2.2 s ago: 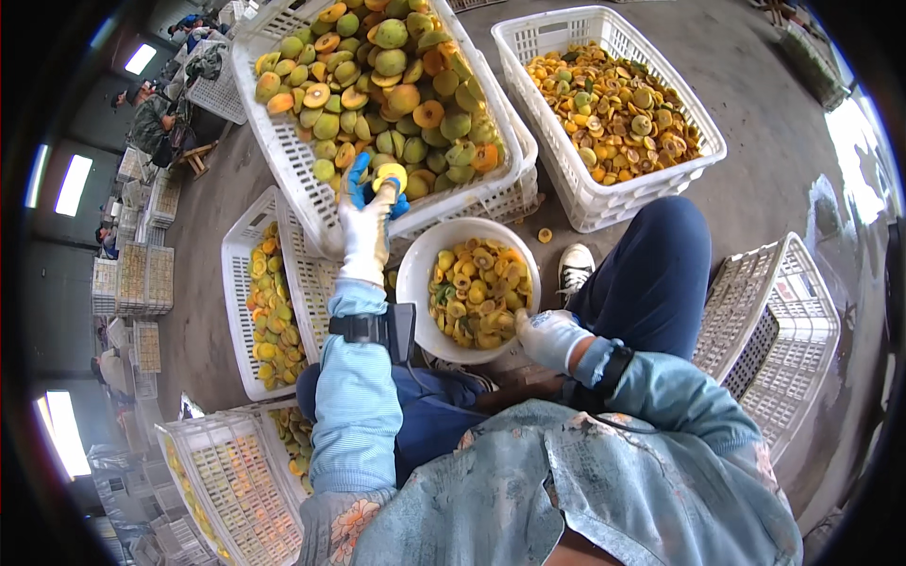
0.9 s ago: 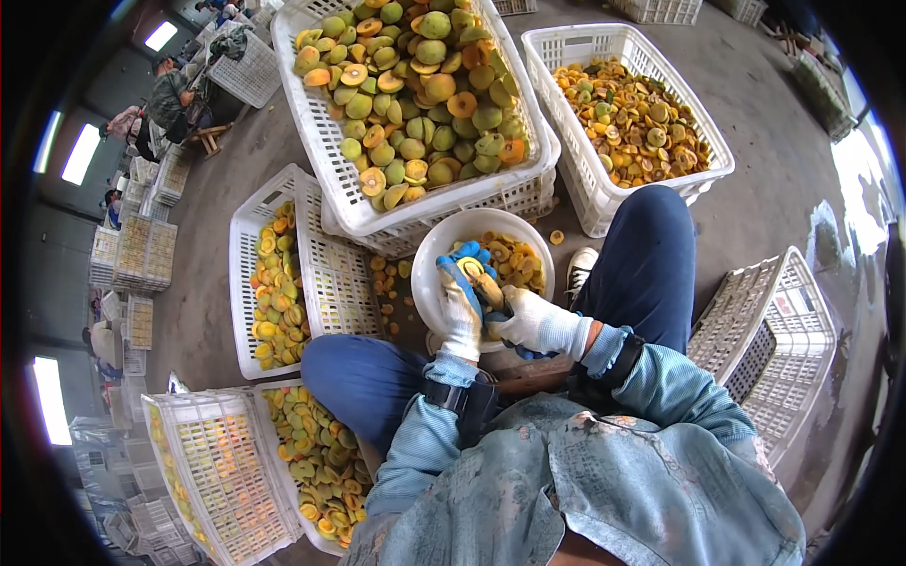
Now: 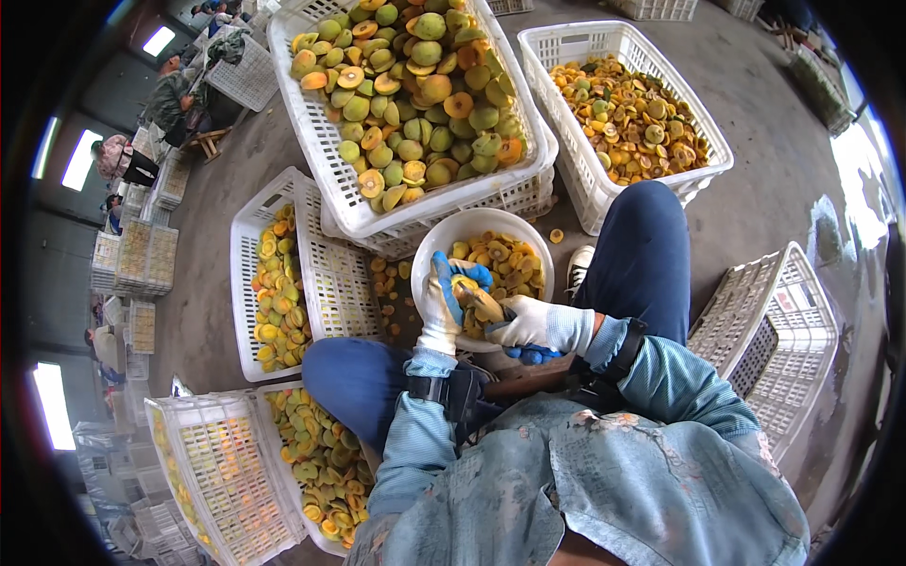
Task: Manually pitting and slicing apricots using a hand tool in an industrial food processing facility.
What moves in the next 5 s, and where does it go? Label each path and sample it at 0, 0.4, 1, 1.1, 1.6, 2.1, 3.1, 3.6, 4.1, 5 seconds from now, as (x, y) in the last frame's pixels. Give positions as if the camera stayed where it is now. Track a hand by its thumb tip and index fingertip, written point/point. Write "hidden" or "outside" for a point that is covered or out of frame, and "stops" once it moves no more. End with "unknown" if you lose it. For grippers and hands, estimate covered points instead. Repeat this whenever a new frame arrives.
wooden-handled pitting tool: (486, 304) (492, 318) (470, 328) (480, 300) (527, 315) (514, 271) (493, 285) (489, 286) (490, 279) (486, 288)
apricot half: (463, 287) (478, 296) (417, 289) (356, 294) hidden hidden hidden hidden hidden hidden
apricot half: hidden hidden hidden hidden hidden (450, 177) (470, 265) (470, 267) (466, 253) (469, 262)
left hand: (432, 254)/(474, 267) (467, 260)/(488, 285) (381, 277)/(416, 267) (322, 292)/(349, 270) (443, 155)/(429, 142) (453, 190)/(443, 157) (436, 251)/(461, 248) (443, 243)/(468, 236) (434, 237)/(459, 218) (438, 234)/(482, 239)
right hand: (492, 327)/(488, 338) (497, 323)/(491, 344) (480, 351)/(475, 346) (481, 334)/(485, 320) (529, 325)/(529, 309) (509, 297)/(521, 283) (488, 311)/(503, 303) (487, 324)/(502, 312) (480, 311)/(490, 301) (485, 328)/(490, 320)

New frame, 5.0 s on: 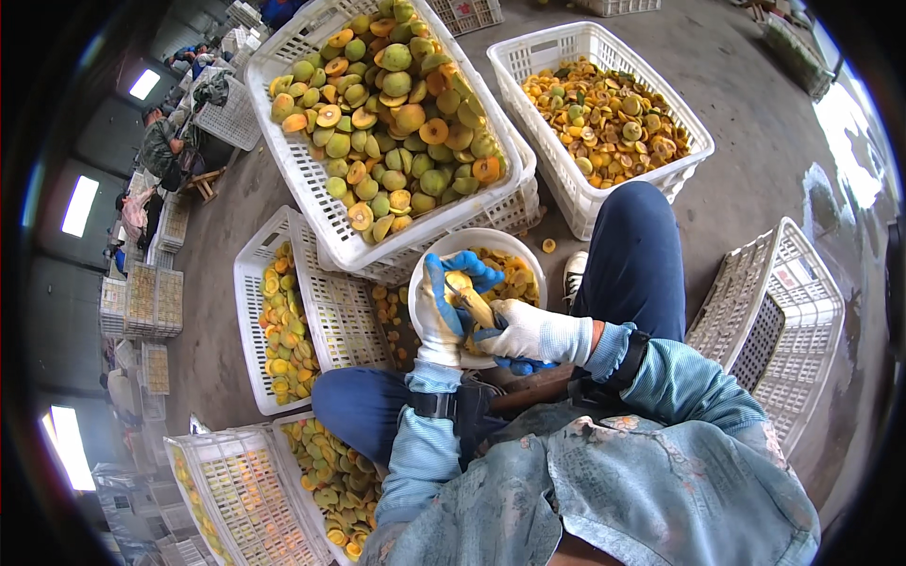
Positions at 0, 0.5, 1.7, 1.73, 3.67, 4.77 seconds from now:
wooden-handled pitting tool: (477, 307) (480, 317) (466, 342) (464, 345) (466, 315) (481, 309)
apricot half: (457, 284) (459, 291) (442, 312) (436, 313) hidden hidden
left hand: (425, 261)/(468, 261) (423, 266)/(467, 267) (413, 291)/(434, 288) (406, 293)/(427, 289) (414, 282)/(462, 281) (396, 294)/(440, 289)
right hand: (478, 346)/(484, 338) (484, 351)/(476, 332) (478, 372)/(478, 340) (479, 374)/(480, 342) (472, 354)/(482, 319) (485, 332)/(489, 340)

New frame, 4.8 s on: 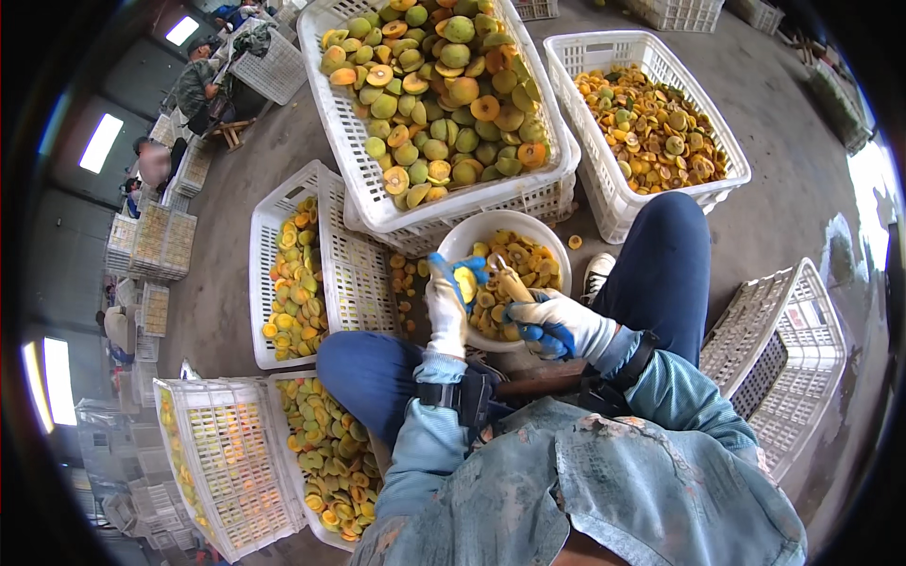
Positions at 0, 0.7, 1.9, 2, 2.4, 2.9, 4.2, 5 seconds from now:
wooden-handled pitting tool: (514, 287) (517, 299) (507, 280) (508, 281) (513, 283) (512, 301) (522, 304) (520, 306)
apricot half: hidden hidden (486, 258) (488, 259) (497, 255) (496, 270) (322, 273) hidden
left hand: (430, 258)/(473, 262) (440, 195)/(416, 177) (453, 248)/(490, 231) (455, 251)/(490, 235) (481, 246)/(493, 234) (472, 238)/(505, 247) (298, 279)/(302, 266) (425, 145)/(407, 134)
right hand: (514, 310)/(516, 320) (511, 327)/(508, 317) (506, 313)/(522, 289) (506, 320)/(522, 296) (505, 319)/(504, 321) (513, 313)/(499, 321) (530, 317)/(538, 316) (529, 330)/(534, 302)

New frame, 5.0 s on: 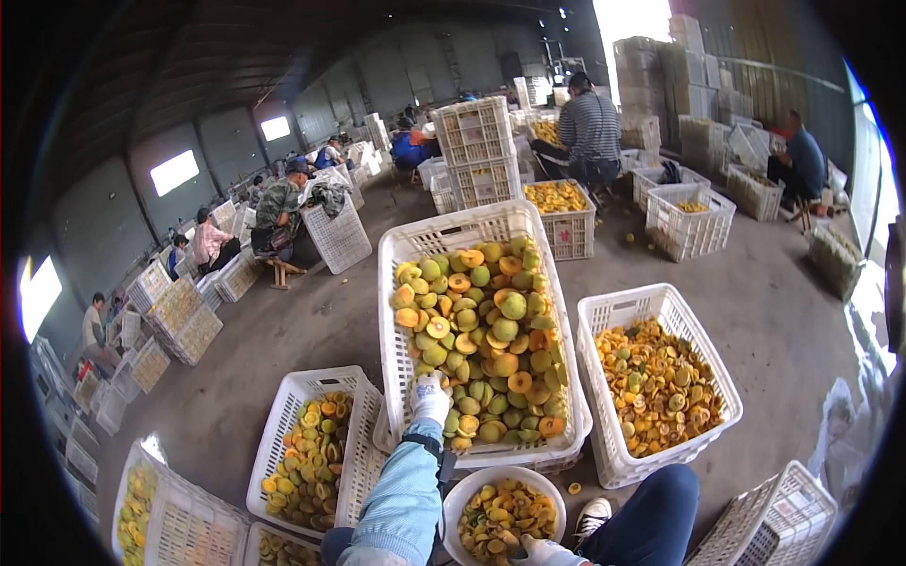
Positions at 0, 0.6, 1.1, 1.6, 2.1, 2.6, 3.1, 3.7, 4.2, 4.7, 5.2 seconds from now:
wooden-handled pitting tool: (511, 541) (523, 517) (513, 532) (505, 528) (507, 525) (505, 543) (518, 538) (504, 547) (513, 529) (499, 523) (505, 534)
apricot half: hidden hidden (469, 507) (494, 513) (497, 512) (497, 522) hidden hidden hidden hidden hidden
apricot half: (428, 419) (428, 419) (428, 419) (428, 419) (428, 419) (428, 419) (428, 419) (435, 439) (441, 459) (483, 509) (491, 513)
left hand: (452, 391)/(439, 375) (498, 515)/(509, 508) (445, 494)/(477, 485) (468, 503)/(496, 492) (472, 501)/(499, 490) (477, 497)/(511, 507) (397, 481)/(413, 483) (433, 419)/(425, 403) (425, 445)/(441, 441) (461, 504)/(489, 489) (477, 497)/(499, 496)
right hand: (516, 560)/(524, 538) (513, 525)/(507, 528) (504, 552)/(509, 537) (499, 548)/(516, 536) (506, 552)/(518, 533) (506, 559)/(505, 562) (508, 554)/(509, 548) (501, 564)/(509, 553) (502, 547)/(505, 541) (493, 547)/(508, 534) (497, 554)/(502, 561)

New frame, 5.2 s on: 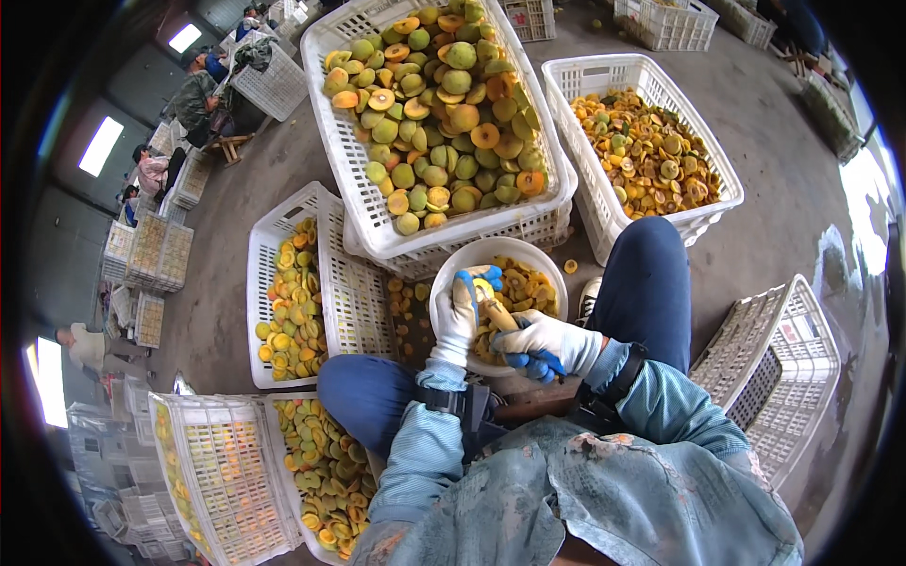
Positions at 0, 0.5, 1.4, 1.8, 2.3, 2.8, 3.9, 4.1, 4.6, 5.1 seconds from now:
wooden-handled pitting tool: (501, 317) (495, 324) (524, 344) (501, 324) (468, 311) (492, 326) (507, 336) (508, 330) (507, 345) (511, 337)
apricot half: hidden hidden hidden (407, 199) (450, 296) (470, 307) (486, 299) (483, 295) (477, 300) (449, 312)
left hand: (461, 274)/(488, 273) (465, 266)/(501, 288) (421, 209)/(397, 178) (412, 204)/(398, 181) (408, 281)/(459, 265) (431, 288)/(474, 282) (464, 275)/(489, 286) (460, 279)/(490, 278) (454, 279)/(486, 275) (438, 304)/(449, 299)
right hand: (497, 345)/(505, 353) (500, 349)/(501, 356) (520, 363)/(531, 348) (501, 348)/(510, 334) (474, 343)/(489, 320) (499, 360)/(507, 335) (509, 368)/(498, 359) (506, 365)/(495, 355) (510, 380)/(502, 377) (505, 365)/(499, 364)

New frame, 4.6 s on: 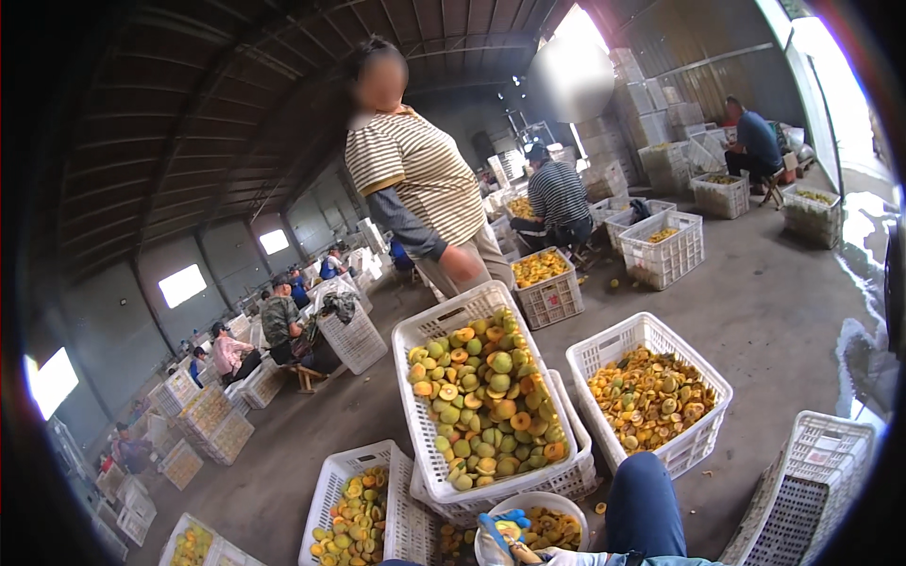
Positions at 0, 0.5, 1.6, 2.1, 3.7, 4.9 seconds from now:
wooden-handled pitting tool: (525, 553) (529, 549) (532, 547) (537, 553) (539, 556) (520, 535)
apricot half: (508, 532) (486, 540) (514, 532) (518, 539) hidden hidden
left hand: (491, 517)/(515, 516) (478, 535)/(487, 532) (486, 520)/(519, 518) (500, 516)/(527, 526) (493, 473)/(486, 455) (481, 516)/(505, 506)
right hand: outside (523, 565)/outside outside/(544, 553) outside outside (520, 555)/(534, 539)

